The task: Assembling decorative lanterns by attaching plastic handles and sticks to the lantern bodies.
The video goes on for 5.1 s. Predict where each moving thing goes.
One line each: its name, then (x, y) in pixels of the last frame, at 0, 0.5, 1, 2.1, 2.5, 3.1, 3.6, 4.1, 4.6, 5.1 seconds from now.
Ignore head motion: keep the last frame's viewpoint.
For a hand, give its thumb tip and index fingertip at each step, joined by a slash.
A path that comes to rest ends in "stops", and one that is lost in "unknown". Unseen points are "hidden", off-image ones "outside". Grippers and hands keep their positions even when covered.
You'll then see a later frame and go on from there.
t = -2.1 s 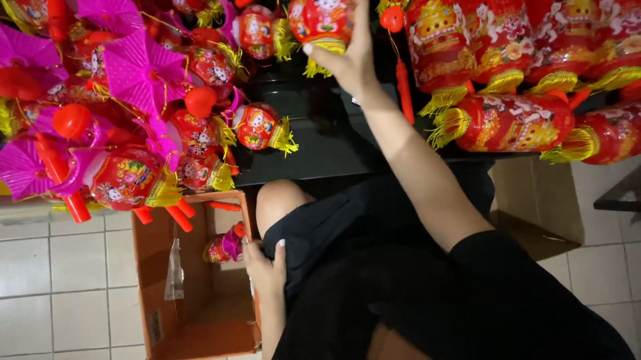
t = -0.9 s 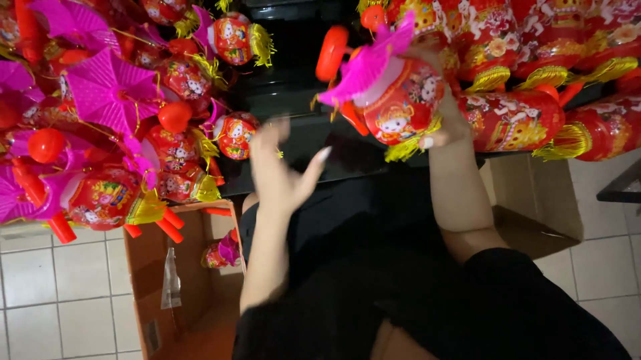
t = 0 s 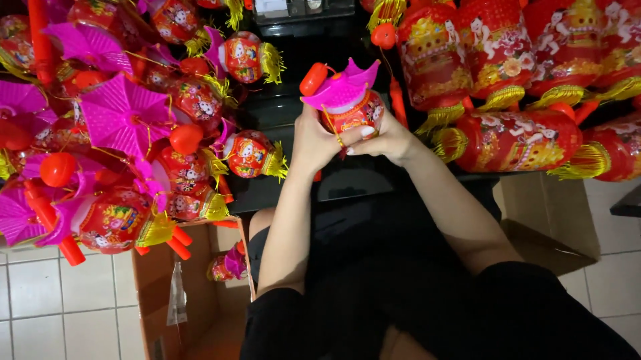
round red lantern with magenta roof: (349, 103) (350, 108) (387, 92) (365, 96) (331, 80) (375, 98) (368, 98) (350, 91) (369, 101) (364, 101)
red plastic handle tube: (319, 168) (324, 167) (330, 116) (325, 126) (308, 126) (333, 130) (328, 129) (317, 130) (328, 132) (292, 127)
left hand: (371, 133)/(335, 97) (368, 130)/(336, 96) (370, 136)/(342, 86) (369, 134)/(343, 91) (335, 120)/(319, 100) (376, 141)/(349, 91) (371, 137)/(344, 92) (359, 127)/(331, 88) (367, 138)/(351, 95) (303, 101)/(313, 111)
right hand: (347, 150)/(342, 109) (336, 157)/(335, 124) (357, 133)/(375, 132) (353, 133)/(367, 146) (341, 153)/(340, 136) (354, 144)/(361, 137) (356, 138)/(373, 143) (346, 144)/(340, 119) (384, 128)/(380, 81) (373, 126)/(388, 61)

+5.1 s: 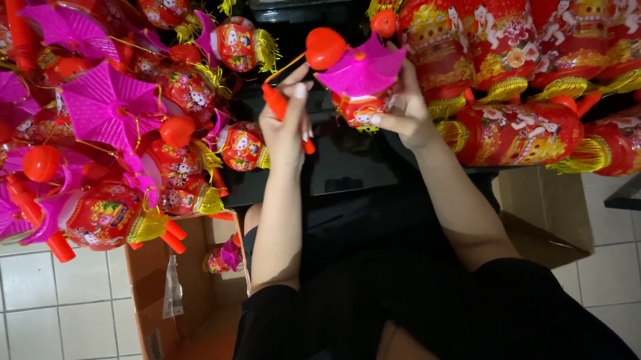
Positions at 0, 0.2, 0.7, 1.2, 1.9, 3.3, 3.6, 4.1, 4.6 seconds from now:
round red lantern with magenta roof: (363, 90) (359, 91) (362, 83) (363, 84) (363, 84) (366, 82) (368, 83) (369, 83) (347, 93)
red plastic handle tube: (287, 118) (285, 119) (297, 120) (304, 122) (303, 122) (301, 118) (300, 111) (301, 109) (315, 110)
left hand: (299, 90)/(309, 101) (289, 91)/(301, 98) (302, 98)/(312, 104) (314, 100)/(318, 111) (312, 99)/(316, 107) (312, 96)/(312, 107) (299, 89)/(302, 92) (309, 88)/(294, 76) (362, 110)/(320, 78)
right hand: (371, 117)/(388, 48) (367, 118)/(383, 51) (364, 111)/(384, 53) (366, 108)/(383, 53) (368, 106)/(385, 55) (374, 103)/(386, 54) (387, 99)/(386, 57) (391, 95)/(380, 64) (346, 129)/(365, 78)

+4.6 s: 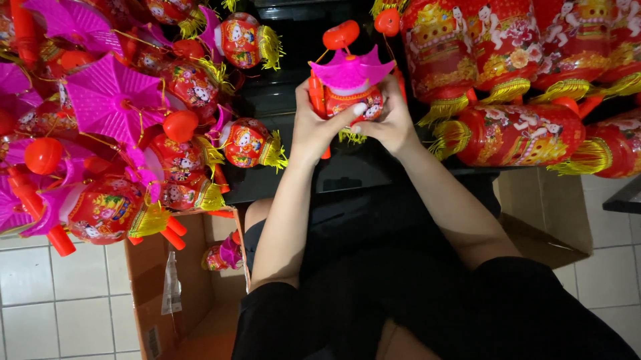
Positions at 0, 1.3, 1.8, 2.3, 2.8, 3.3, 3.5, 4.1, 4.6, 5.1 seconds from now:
round red lantern with magenta roof: (351, 92) (346, 86) (359, 91) (340, 87) (348, 92) (349, 93) (350, 90) (340, 91) (309, 105) (313, 114)
red plastic handle tube: (319, 108) (314, 109) (318, 106) (308, 100) (310, 101) (313, 102) (314, 103) (275, 112) (369, 131) (375, 118)
left hand: (366, 109)/(323, 76) (349, 110)/(310, 70) (338, 103)/(316, 64) (362, 113)/(308, 68) (364, 123)/(311, 62) (364, 124)/(313, 63) (357, 122)/(305, 59) (261, 88)/(274, 68) (372, 129)/(371, 107) (383, 133)/(378, 114)
right hand: (348, 127)/(369, 77) (367, 116)/(360, 66) (365, 126)/(369, 74) (339, 126)/(369, 76) (350, 142)/(357, 131) (347, 146)/(362, 134) (348, 140)/(360, 129) (341, 134)/(344, 119) (360, 155)/(352, 103) (358, 132)/(359, 110)

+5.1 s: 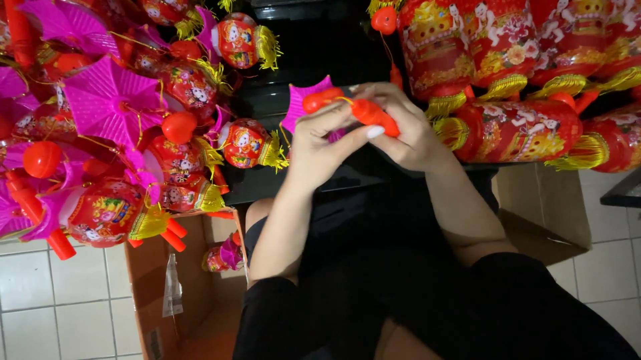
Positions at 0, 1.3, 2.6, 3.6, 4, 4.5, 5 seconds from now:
round red lantern with magenta roof: (312, 112) (306, 94) (303, 105) (323, 130) (280, 118) stops
red plastic handle tube: (375, 116) (396, 83) (377, 96) (368, 100) (369, 116) (353, 112) (349, 103)
left hand: (384, 130)/(378, 111) (321, 112)/(290, 87) (327, 110)/(284, 104) (320, 109)/(292, 91) (356, 101)/(355, 115) (329, 94)/(342, 87) (313, 89)/(332, 82)
right hand: (358, 130)/(358, 108) (400, 81)/(390, 72) (380, 87)/(365, 99) (368, 92)/(359, 106) (368, 105)/(361, 115) (363, 116)/(354, 130) (368, 109)/(370, 125)

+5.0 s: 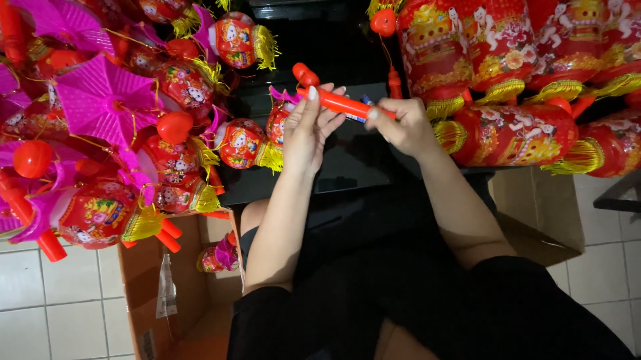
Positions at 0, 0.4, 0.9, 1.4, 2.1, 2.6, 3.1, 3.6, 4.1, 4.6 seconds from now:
red plastic handle tube: (349, 106) (351, 101) (346, 101) (344, 102) (345, 99) (355, 102) (314, 102) (324, 102) (331, 102) (357, 109)
blue and white battery: (368, 101) (368, 101) (368, 101) (368, 101) hidden hidden hidden hidden hidden (384, 98)
blue and white battery: (356, 117) (356, 117) (356, 117) (356, 117) (356, 117) (356, 117) (356, 117) (368, 116) (380, 114) (391, 113)
left hand: (312, 91)/(331, 85) (310, 91)/(327, 82) (307, 89)/(324, 81) (307, 88)/(322, 79) (303, 86)/(317, 76) (295, 89)/(306, 76) (318, 94)/(310, 97) (331, 97)/(320, 101) (337, 101)/(328, 103) (356, 108)/(346, 113)
right hand: (367, 112)/(369, 128) (363, 108)/(367, 101) (377, 98)/(376, 120) (369, 103)/(374, 127) (361, 108)/(366, 96) (359, 113)/(362, 98) (360, 103)/(352, 93) (348, 110)/(348, 98) (348, 107)/(353, 97) (382, 76)/(382, 76)

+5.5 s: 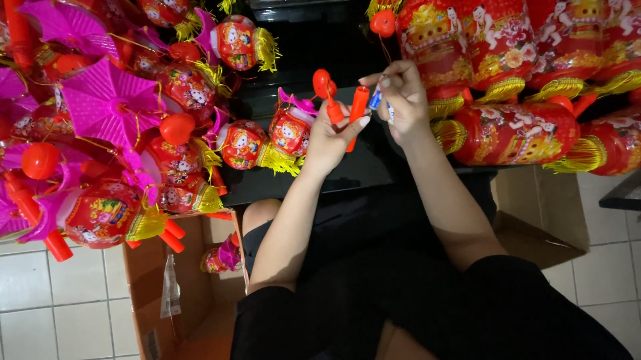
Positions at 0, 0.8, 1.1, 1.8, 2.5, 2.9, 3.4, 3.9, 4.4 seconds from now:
blue and white battery: (391, 113) (392, 109) (389, 111) (383, 104) (378, 98) (387, 83) (398, 80) (379, 77) (368, 95)
left hand: (366, 120)/(349, 116) (375, 132)/(353, 124) (373, 131)/(354, 122) (370, 128)/(347, 124) (364, 124)/(345, 122) (370, 126)/(348, 124) (366, 124)/(342, 121) (359, 118)/(336, 123) (363, 123)/(340, 123)
right hand: (382, 81)/(388, 79) (396, 80)/(399, 74) (389, 81)/(393, 80) (367, 90)/(366, 90) (375, 97)/(378, 71) (392, 73)/(389, 65) (398, 76)/(410, 67) (378, 91)/(377, 65) (375, 96)/(374, 90)

